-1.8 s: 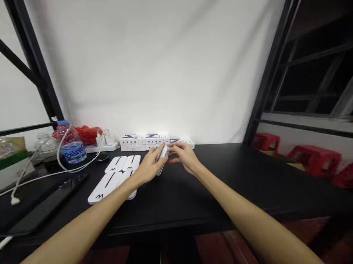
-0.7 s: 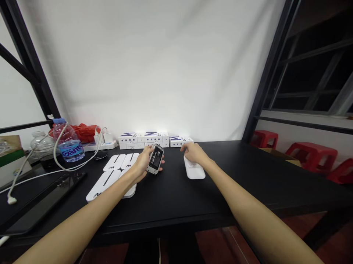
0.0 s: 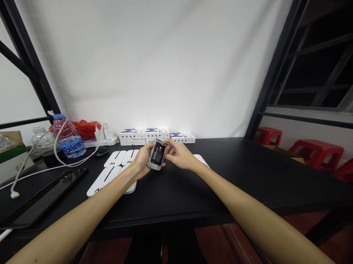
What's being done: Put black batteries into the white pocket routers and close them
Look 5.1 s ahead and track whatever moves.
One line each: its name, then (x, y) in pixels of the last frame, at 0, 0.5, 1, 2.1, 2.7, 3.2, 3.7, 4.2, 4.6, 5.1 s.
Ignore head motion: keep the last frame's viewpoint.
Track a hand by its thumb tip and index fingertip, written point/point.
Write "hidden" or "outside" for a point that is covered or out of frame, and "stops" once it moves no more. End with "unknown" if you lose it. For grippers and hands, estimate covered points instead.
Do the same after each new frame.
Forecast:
white pocket router: (157, 155) (158, 157) (157, 155) (156, 153) (161, 161) (166, 162) (164, 160) (164, 161) (157, 157) (159, 158)
white router back cover: (201, 161) (201, 161) (201, 161) (201, 161) (201, 161) (201, 161) (201, 161) (201, 161) (199, 165) (180, 151)
black battery: (158, 153) (159, 156) (162, 155) (177, 144) (171, 148) (171, 149) (165, 157) (165, 160) (157, 155) (160, 155)
left hand: (157, 143)/(162, 144) (159, 142)/(164, 145) (160, 142)/(161, 146) (151, 141)/(162, 143) (161, 145)/(171, 148) (166, 146)/(175, 152) (168, 147)/(171, 143) (168, 151)/(168, 147) (159, 152)/(159, 146) (158, 147)/(161, 147)
right hand: (168, 156)/(161, 147) (162, 155)/(164, 148) (162, 147)/(169, 144) (176, 134)/(175, 135) (170, 139)/(172, 138) (171, 138)/(174, 139) (165, 144)/(167, 143) (166, 147)/(165, 148) (188, 160)/(191, 156) (181, 142)/(179, 135)

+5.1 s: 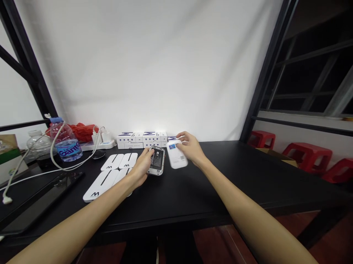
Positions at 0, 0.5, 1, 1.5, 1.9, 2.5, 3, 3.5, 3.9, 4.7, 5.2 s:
white pocket router: (157, 161) (160, 165) (162, 163) (158, 173) (156, 169) (150, 170) (152, 165) (158, 155) stops
white router back cover: (176, 155) (160, 161) (162, 162) (158, 172) (156, 169) (150, 169) (151, 166) hidden hidden hidden hidden
left hand: (156, 150)/(158, 151) (160, 152)/(162, 151) (163, 153)/(163, 151) (162, 152)/(164, 159) (153, 148)/(156, 159) (149, 142)/(144, 157) (145, 141)/(146, 153) (149, 144)/(151, 153) (148, 143)/(151, 150) (150, 145)/(152, 151) (151, 147)/(153, 151)
right hand: (178, 146)/(176, 140) (163, 152)/(163, 150) (164, 152)/(163, 149) (160, 152)/(165, 162) (154, 154)/(163, 167) (144, 188)/(150, 180) (150, 180)/(149, 168) (154, 160)/(157, 148) (158, 160)/(158, 148) (156, 163)/(159, 150) (157, 163)/(159, 150)

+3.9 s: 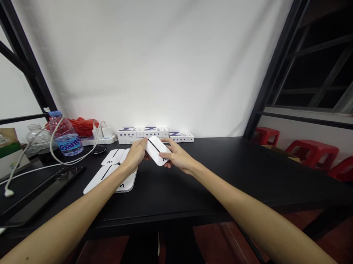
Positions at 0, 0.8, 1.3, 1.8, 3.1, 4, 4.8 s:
white pocket router: (158, 151) (156, 153) (157, 153) (157, 154) (158, 155) (163, 158) (210, 164)
white pocket router: (127, 179) (127, 179) (127, 179) (127, 179) (127, 179) (127, 179) (137, 181)
left hand: (149, 138)/(152, 145) (151, 140)/(153, 145) (152, 142)/(154, 146) (149, 142)/(152, 146) (153, 141)/(155, 147) (158, 146)/(160, 149) (138, 200)/(146, 168)
right hand: (159, 155)/(159, 143) (157, 158)/(160, 145) (158, 158)/(160, 145) (157, 159)/(160, 145) (160, 159)/(161, 145) (157, 165)/(159, 144) (200, 160)/(204, 157)

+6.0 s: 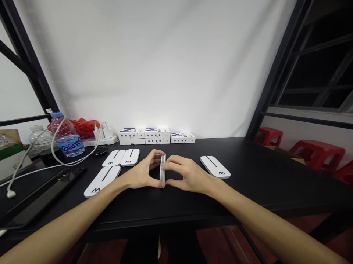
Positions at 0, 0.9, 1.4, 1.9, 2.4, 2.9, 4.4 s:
white pocket router: (162, 169) (161, 172) (162, 177) (162, 172) (167, 174) (166, 169) (159, 173)
white router back cover: (164, 169) (163, 173) (163, 177) (191, 168) (191, 171) (199, 171) (199, 171)
black battery: hidden hidden hidden (165, 171) (166, 171) (167, 168) (172, 161)
left hand: (165, 186)/(166, 157) (165, 186)/(164, 162) (167, 191)/(165, 166) (167, 185)/(167, 161) (164, 189)/(166, 163) (167, 188)/(166, 151) (158, 187)/(161, 155)
right hand: (167, 181)/(162, 173) (166, 185)/(162, 180) (163, 199)/(169, 185) (189, 169)/(188, 165) (181, 179)/(179, 174) (168, 161)/(166, 158) (165, 152)/(165, 155)

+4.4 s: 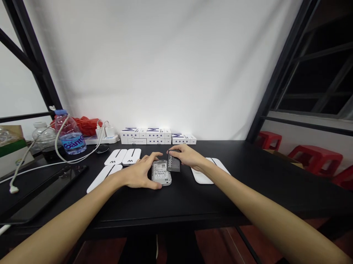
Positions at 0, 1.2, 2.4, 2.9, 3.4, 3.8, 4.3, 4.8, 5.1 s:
white pocket router: (162, 173) (166, 170) (158, 161) (152, 157) (152, 155) (153, 157) (157, 158) (158, 157) (155, 163)
white router back cover: (202, 174) (202, 174) (202, 174) (198, 172) (178, 159) (169, 145) (159, 156) (159, 156) (157, 162)
black battery: (174, 161) (166, 162) (159, 160) (152, 156) (152, 155) (153, 156) hidden hidden hidden
left hand: (160, 187)/(163, 156) (164, 187)/(165, 149) (160, 152)/(160, 155) (151, 148)/(153, 149) (154, 151)/(154, 149) (156, 152)/(156, 150) (156, 153)/(159, 151) (155, 153)/(158, 151) (155, 149)/(154, 154)
right hand: (168, 152)/(167, 155) (163, 155)/(163, 151) (169, 149)/(170, 152) (181, 164)/(182, 159) (175, 166)/(174, 159) (176, 146)/(178, 139) (162, 158)/(166, 150) (160, 156)/(161, 162) (160, 154)/(162, 161)

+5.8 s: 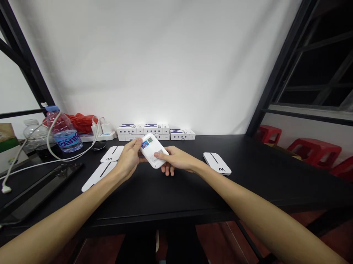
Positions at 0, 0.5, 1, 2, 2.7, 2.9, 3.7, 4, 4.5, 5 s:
white pocket router: (154, 152) (149, 161) (152, 148) (150, 158) (197, 160) (201, 163) (201, 159) stops
white router back cover: (154, 151) (148, 160) hidden hidden hidden hidden hidden hidden hidden hidden
white pocket router: (125, 152) (125, 152) (125, 152) (125, 152) (134, 156) (148, 163) (158, 164) (157, 168) stops
white router back cover: hidden hidden hidden hidden hidden hidden (161, 163) (161, 166) (163, 168) (176, 170)
left hand: (145, 138)/(148, 143) (140, 139)/(136, 153) (144, 140)/(143, 147) (147, 150)/(153, 146) (146, 161)/(146, 156) (159, 170)/(156, 161) (164, 176)/(162, 151) (164, 179)/(162, 154) (164, 182)/(164, 157) (164, 177)/(162, 154)
right hand: (155, 152)/(156, 161) (148, 175)/(152, 165) (160, 153)/(153, 148) (159, 163)/(146, 161) (200, 167)/(194, 163) (202, 170)/(198, 168) (174, 176)/(167, 168) (169, 175)/(164, 174) (168, 178)/(166, 179) (180, 182)/(179, 175)

